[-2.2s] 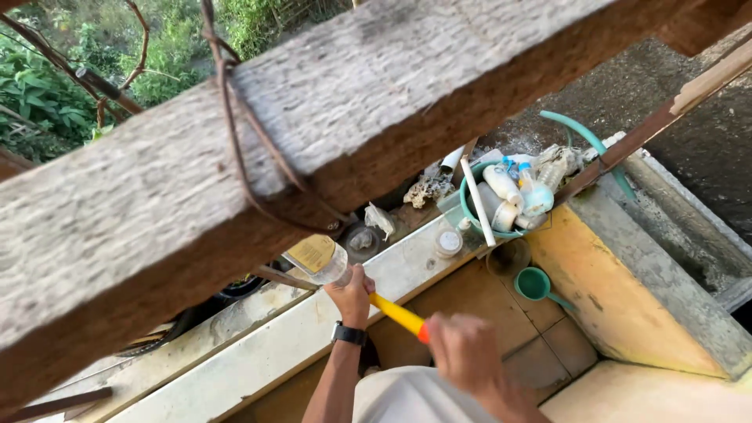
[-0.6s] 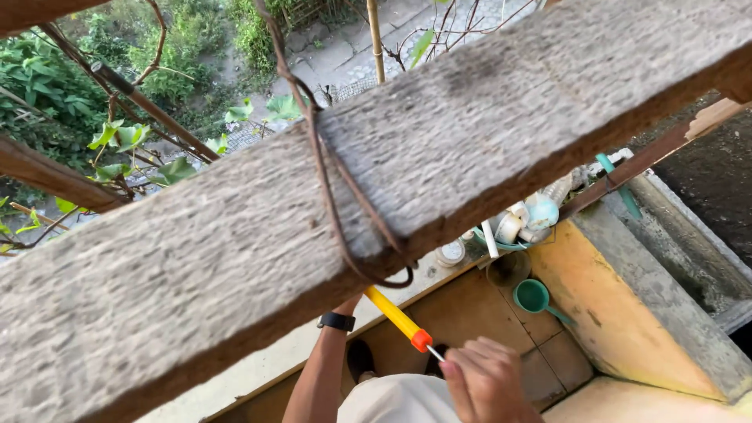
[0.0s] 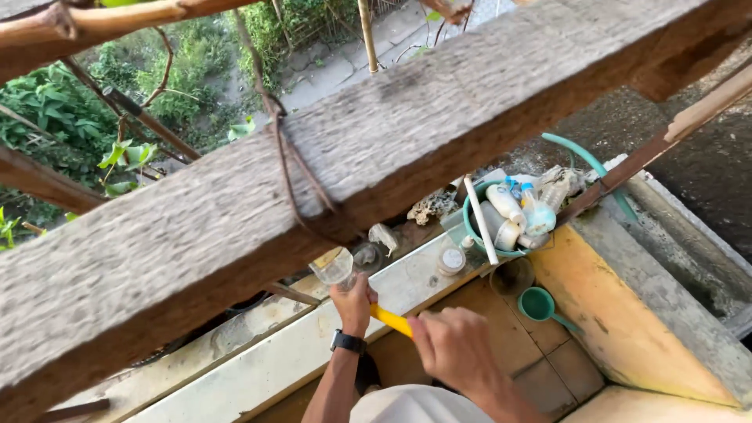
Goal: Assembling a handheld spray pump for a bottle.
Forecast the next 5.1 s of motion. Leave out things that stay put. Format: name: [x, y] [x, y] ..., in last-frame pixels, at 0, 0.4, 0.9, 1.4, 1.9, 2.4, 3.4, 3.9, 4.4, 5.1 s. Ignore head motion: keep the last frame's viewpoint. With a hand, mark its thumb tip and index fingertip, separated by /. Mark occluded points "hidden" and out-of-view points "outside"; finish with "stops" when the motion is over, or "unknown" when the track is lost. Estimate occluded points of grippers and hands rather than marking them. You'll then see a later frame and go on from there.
clear glass bottle with yellow label: [334, 264] [320, 256] [319, 254] [324, 255] [325, 255] [332, 271] [365, 261] [340, 272] [369, 259] [377, 256]
yellow and orange spray pump: [394, 321] [385, 310] [379, 317] [392, 309] [394, 308] [427, 332] [428, 338] [429, 338] [434, 357] [442, 366]
left hand: [365, 273]/[364, 281] [352, 255]/[350, 264] [353, 263]/[348, 269] [363, 264]/[361, 272] [360, 262]/[358, 271] [385, 269]/[381, 271] [398, 276]/[398, 272] [368, 287]/[360, 272] [398, 291]/[379, 258] [399, 275]/[408, 272]
right hand: [416, 320]/[430, 336] [430, 359]/[447, 363] [405, 358]/[429, 366] [410, 318]/[420, 340] [423, 336]/[432, 354] [423, 295]/[417, 302] [418, 294]/[407, 312] [415, 294]/[411, 311] [418, 309]/[414, 314] [422, 310]/[411, 308]

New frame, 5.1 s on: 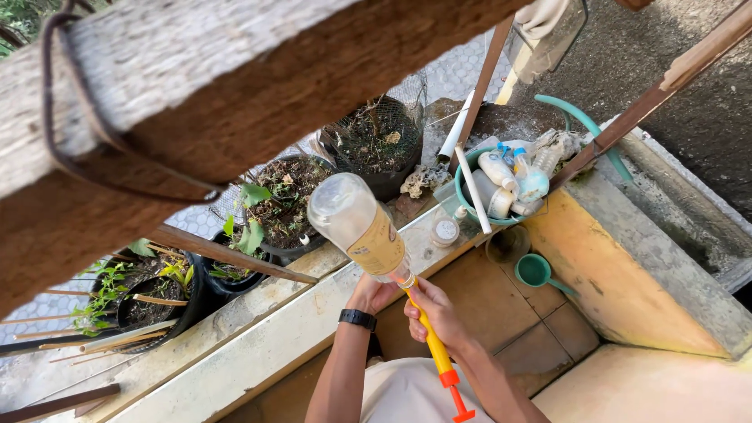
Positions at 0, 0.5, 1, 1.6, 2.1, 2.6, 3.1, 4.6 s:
clear glass bottle with yellow label: [367, 236] [345, 226] [333, 217] [347, 257] [393, 280] [402, 323] [411, 315] [452, 305]
yellow and orange spray pump: [435, 344] [429, 317] [414, 294] [419, 325] [449, 348] [502, 352] [515, 340] [545, 359]
left hand: [390, 254]/[399, 251] [357, 250]/[353, 224] [363, 236]/[345, 216] [365, 267]/[357, 255] [386, 288]/[391, 260] [443, 276]/[453, 273] [405, 315]/[418, 286] [430, 315]/[447, 285]
right hand: [413, 289]/[402, 288] [412, 270]/[405, 278] [397, 255]/[389, 266] [401, 282]/[398, 286] [435, 309]/[431, 316] [482, 324]/[478, 327] [488, 312]/[489, 317] [509, 328]/[503, 332]

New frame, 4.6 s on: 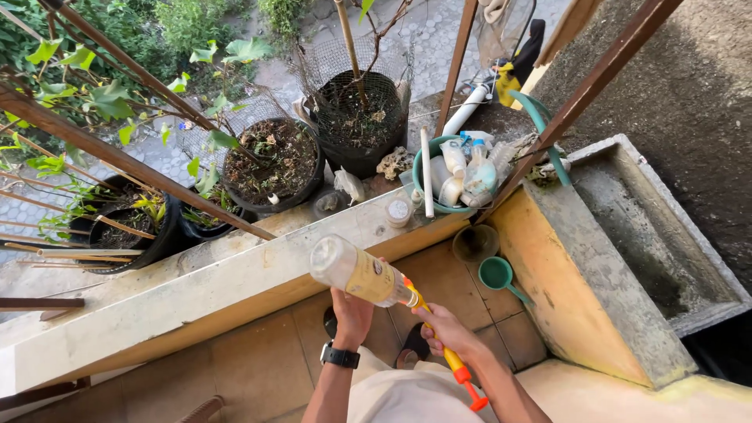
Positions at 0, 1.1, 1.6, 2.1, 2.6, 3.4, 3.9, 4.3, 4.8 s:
clear glass bottle with yellow label: [361, 273] [326, 284] [285, 228] [302, 131] [299, 122] [307, 100] [307, 96] [310, 96] [313, 94]
yellow and orange spray pump: [444, 344] [387, 313] [353, 254] [362, 210] [365, 178] [364, 168] stops
left hand: [334, 276]/[363, 254] [362, 235]/[368, 243] [300, 192]/[318, 191] [314, 139]/[307, 129] [311, 127]/[302, 120] [318, 103]/[311, 100] [319, 98]/[313, 96] stops
right hand: [418, 309]/[414, 313] [372, 284]/[364, 282] [346, 236]/[343, 236] [356, 188]/[351, 192] [356, 160]/[354, 166] [357, 149]/[353, 155] stops

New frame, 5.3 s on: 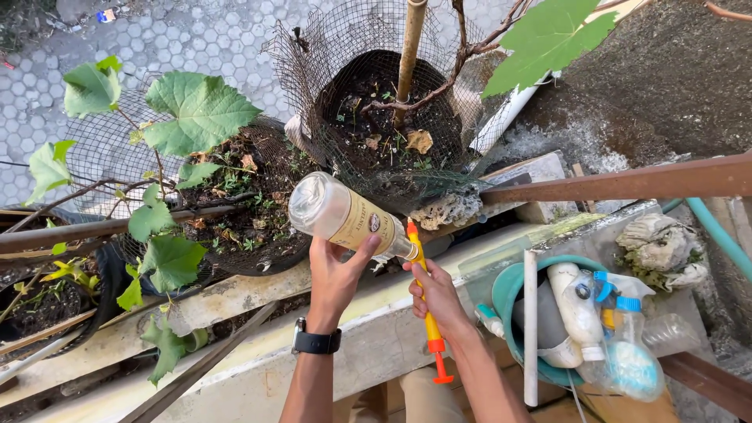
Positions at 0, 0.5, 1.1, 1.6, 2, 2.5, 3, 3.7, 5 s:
clear glass bottle with yellow label: [348, 217] [347, 221] [341, 233] [338, 215] [336, 218] [340, 224] [345, 230] [346, 236] [339, 225]
left hand: [376, 239]/[355, 211] [377, 243]/[355, 215] [366, 251]/[351, 227] [355, 228]/[342, 210] [350, 231]/[343, 216] [353, 231]/[344, 221] [355, 238]/[349, 227] [362, 248]/[341, 221] [355, 239]/[332, 208]

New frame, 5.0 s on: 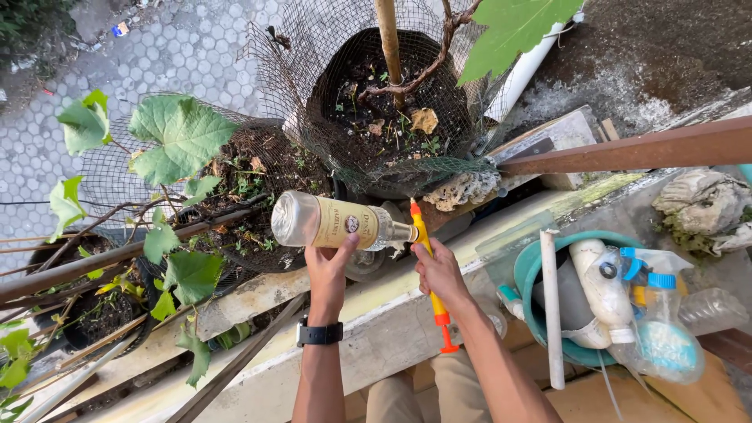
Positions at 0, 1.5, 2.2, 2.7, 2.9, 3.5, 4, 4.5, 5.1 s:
clear glass bottle with yellow label: [338, 223] [337, 225] [338, 226] [349, 213] [350, 215] [353, 252] [353, 283] [359, 285] [363, 275]
yellow and orange spray pump: [432, 278] [435, 289] [434, 290] [435, 289] [436, 290] [437, 309] [438, 327] [441, 329] [446, 319]
left hand: [355, 235]/[330, 207] [354, 236]/[341, 217] [359, 239]/[339, 213] [376, 239]/[352, 207] [378, 242]/[353, 209] [379, 279]/[357, 247] [381, 311]/[357, 273] [390, 323]/[370, 284] [393, 302]/[366, 267]
right hand: [417, 245]/[412, 251] [419, 253]/[414, 260] [420, 254]/[414, 261] [422, 254]/[414, 261] [422, 255]/[414, 262] [424, 275]/[418, 281] [425, 293]/[419, 297] [428, 300]/[422, 304] [431, 285]/[425, 291]

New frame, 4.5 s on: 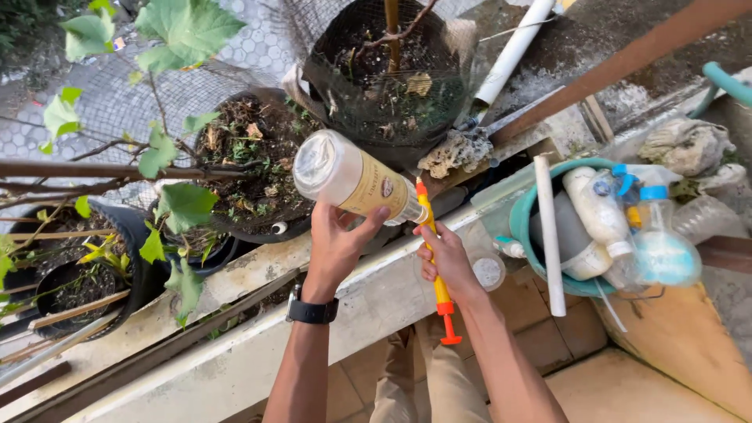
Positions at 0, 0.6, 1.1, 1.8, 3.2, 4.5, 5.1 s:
clear glass bottle with yellow label: [356, 180] [360, 176] [358, 180] [354, 170] [355, 168] [327, 242] [207, 276]
yellow and orange spray pump: [436, 262] [442, 254] [441, 253] [439, 249] [435, 246] [415, 294] [364, 314]
left hand: [387, 217]/[367, 183] [389, 202]/[364, 171] [387, 203]/[361, 174] [382, 194]/[361, 167] [381, 191]/[362, 163] [387, 223]/[396, 226] [303, 259]/[313, 266]
right hand: [424, 231]/[417, 238] [426, 220]/[421, 228] [426, 219]/[421, 227] [425, 214]/[418, 222] [422, 213]/[415, 221] [398, 253]/[392, 262] [425, 369]/[422, 338]

